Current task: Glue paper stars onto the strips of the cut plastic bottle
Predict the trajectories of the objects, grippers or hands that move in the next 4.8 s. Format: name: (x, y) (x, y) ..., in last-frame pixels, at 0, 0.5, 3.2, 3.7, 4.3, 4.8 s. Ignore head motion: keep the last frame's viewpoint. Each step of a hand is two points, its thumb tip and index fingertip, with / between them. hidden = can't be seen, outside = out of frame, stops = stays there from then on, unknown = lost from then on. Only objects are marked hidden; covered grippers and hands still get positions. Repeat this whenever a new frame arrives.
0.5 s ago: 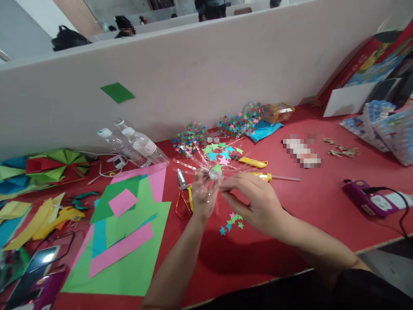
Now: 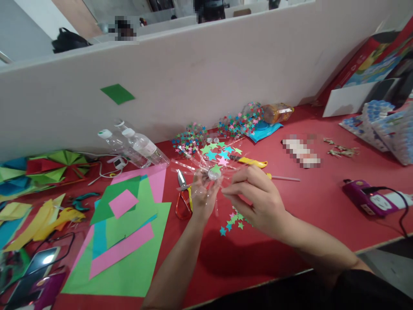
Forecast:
clear plastic bottle cut into strips with stars: (214, 172) (214, 174) (219, 176) (217, 175) (214, 188) (217, 189)
left hand: (220, 177)/(210, 174) (220, 177)/(211, 174) (222, 180)/(215, 176) (223, 179)/(213, 175) (220, 191)/(214, 187) (221, 194)/(216, 189)
right hand: (229, 192)/(225, 196) (232, 186)/(227, 178) (235, 187)/(235, 186) (258, 160)/(254, 157) (235, 176)/(225, 175) (236, 181)/(224, 180)

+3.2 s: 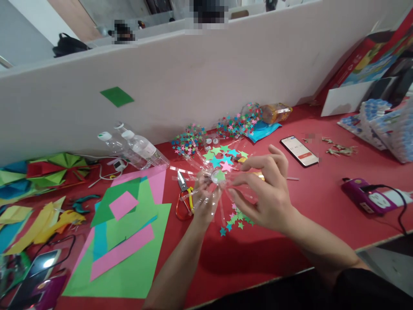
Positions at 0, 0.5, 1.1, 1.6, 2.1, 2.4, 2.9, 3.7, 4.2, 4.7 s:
clear plastic bottle cut into strips with stars: (218, 177) (217, 175) (214, 188) (216, 189) stops
left hand: (221, 180)/(214, 177) (222, 179)/(213, 175) (220, 191)/(214, 188) (220, 194)/(215, 189) (212, 209)/(204, 187) (209, 213)/(200, 189) (190, 203)/(184, 191) (235, 217)/(234, 220) (235, 208)/(233, 212) (242, 210)/(238, 221)
right hand: (233, 187)/(234, 186) (256, 160)/(252, 157) (234, 176)/(224, 175) (235, 181)/(224, 180) (235, 178)/(227, 180) (237, 175)/(230, 177) (250, 203)/(250, 206) (235, 209)/(238, 207) (238, 214)/(239, 214) (248, 213)/(245, 211)

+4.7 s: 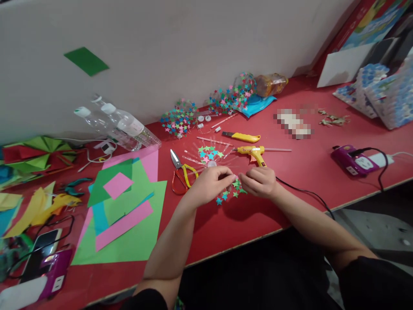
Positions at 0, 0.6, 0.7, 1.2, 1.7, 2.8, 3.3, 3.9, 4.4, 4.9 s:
yellow hot glue gun: (254, 152) (253, 152) (252, 152) (255, 150) (250, 160) (249, 162) (249, 162) (248, 164) (261, 144) (252, 153)
small pink paper star: (235, 177) (199, 156) (190, 153) (211, 159) (216, 159) (216, 160) (216, 159) (216, 160) (211, 155) (212, 165)
left hand: (236, 176)/(231, 186) (199, 157)/(200, 163) (189, 155)/(191, 159) (210, 160)/(210, 166) (214, 162)/(215, 168) (215, 162)/(215, 169) (215, 162)/(215, 169) (215, 161)/(216, 168) (210, 157)/(210, 164) (211, 165)/(214, 171)
right hand: (241, 180)/(238, 178) (254, 156)/(261, 158) (254, 156)/(259, 159) (252, 161)/(248, 158) (248, 165)/(244, 172) (245, 168)/(245, 175) (245, 168)/(246, 175) (244, 170)/(240, 171) (255, 158)/(253, 157) (252, 158)/(260, 163)

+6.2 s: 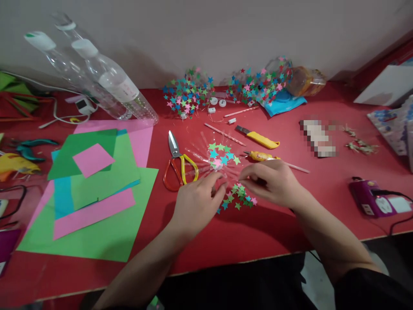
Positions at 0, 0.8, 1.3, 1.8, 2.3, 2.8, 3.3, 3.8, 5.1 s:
left hand: (224, 184)/(223, 178) (221, 187)/(225, 175) (221, 186)/(225, 177) (221, 185)/(225, 177) (222, 184)/(226, 180) (222, 182)/(225, 181) (221, 180)/(224, 180) (218, 177)/(220, 182) (221, 173)/(221, 181)
right hand: (244, 179)/(243, 180) (237, 184)/(235, 187) (236, 182)/(232, 184) (234, 182)/(232, 182) (233, 181)/(230, 180) (231, 180)/(228, 178) (231, 179)/(227, 179) (234, 177)/(229, 175) (232, 178)/(229, 173)

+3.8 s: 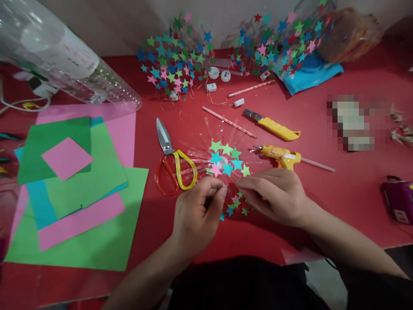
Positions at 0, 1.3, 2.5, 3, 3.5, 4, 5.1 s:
clear plastic bottle cut into strips with stars: (223, 162) (225, 168) (225, 179) (226, 182) (225, 177) (226, 177) (232, 176)
left hand: (223, 189)/(225, 196) (227, 185)/(226, 193) (219, 200)/(220, 188) (195, 198)/(198, 188) (200, 182)/(201, 174) (205, 195)/(205, 183) (239, 229)/(230, 242)
right hand: (244, 190)/(238, 189) (243, 194)/(237, 182) (248, 181)/(241, 171) (234, 195)/(234, 184) (255, 188)/(257, 174) (259, 159)/(254, 152) (256, 201)/(254, 200)

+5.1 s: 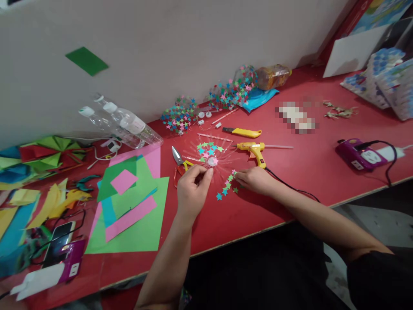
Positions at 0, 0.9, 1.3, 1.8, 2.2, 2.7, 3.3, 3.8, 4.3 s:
yellow hot glue gun: (254, 150) (254, 150) (252, 149) (251, 135) (245, 148) (254, 142) (244, 158) stops
small green paper star: hidden (226, 171) (217, 163) (216, 158) (231, 159) (214, 150) (210, 150) stops
left hand: (210, 170)/(209, 180) (227, 173)/(227, 175) (219, 166)/(218, 168) (215, 160)/(216, 161) (229, 162)/(232, 165) (215, 152)/(215, 156) (210, 150)/(212, 154) stops
right hand: (239, 179)/(240, 181) (245, 161)/(237, 155) (254, 154)/(259, 155) (248, 150)/(246, 147) (230, 159)/(236, 160) (243, 152)/(237, 157) (237, 167)/(229, 164) (235, 165)/(224, 156) (235, 167)/(226, 156)

